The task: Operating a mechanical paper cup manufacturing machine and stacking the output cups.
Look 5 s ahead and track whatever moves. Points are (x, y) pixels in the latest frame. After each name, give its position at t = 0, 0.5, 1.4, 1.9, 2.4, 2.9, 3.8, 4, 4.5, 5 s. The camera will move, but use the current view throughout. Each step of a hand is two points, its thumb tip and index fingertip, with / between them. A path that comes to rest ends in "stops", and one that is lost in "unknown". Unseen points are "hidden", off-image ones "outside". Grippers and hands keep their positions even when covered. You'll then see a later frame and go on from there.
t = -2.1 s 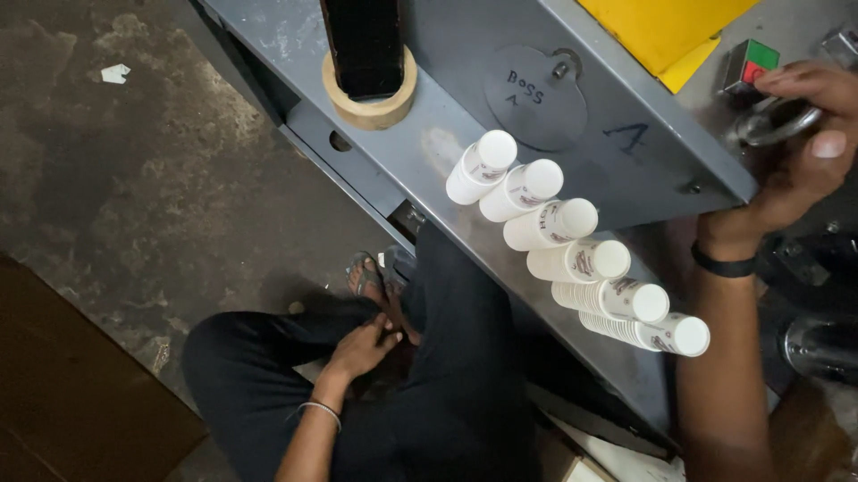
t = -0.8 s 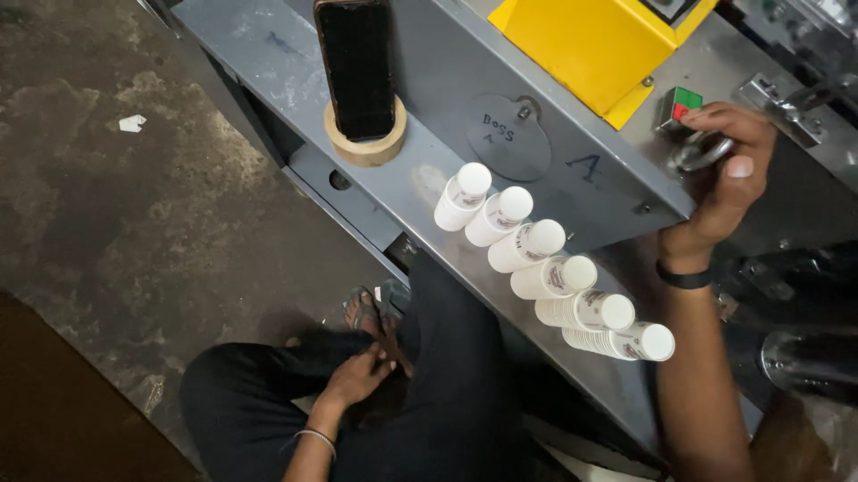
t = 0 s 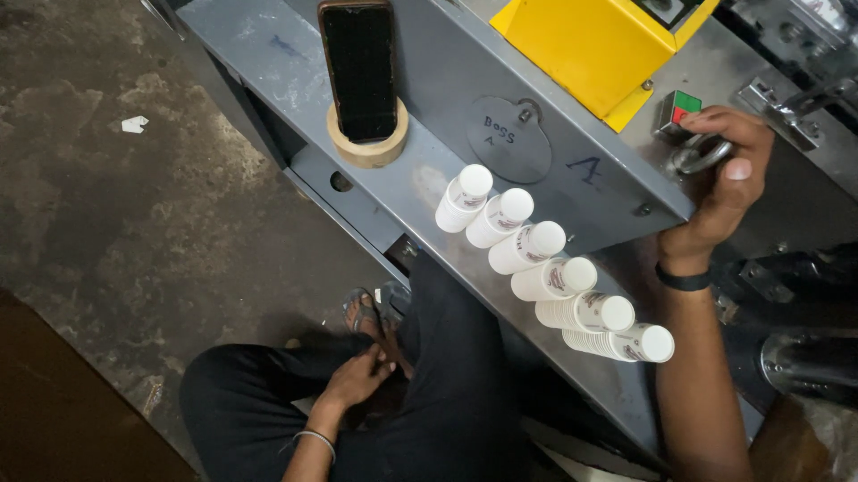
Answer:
right hand: (743, 167)/(699, 136) (746, 168)/(702, 138) (748, 167)/(702, 138) (746, 166)/(700, 138) (743, 166)/(692, 137) (744, 164)/(694, 137) (754, 170)/(706, 141) (751, 169)/(706, 138) (746, 172)/(708, 142) (752, 175)/(720, 146)

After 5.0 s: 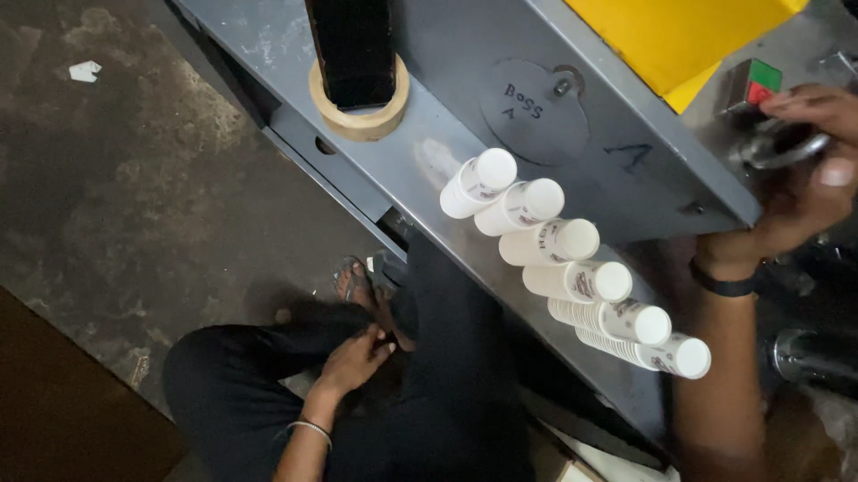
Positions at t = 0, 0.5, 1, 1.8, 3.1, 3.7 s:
right hand: (823, 162)/(782, 123) (792, 160)/(781, 123) (827, 166)/(774, 129) (823, 160)/(767, 118) (829, 204)/(829, 181) (831, 158)/(782, 118)

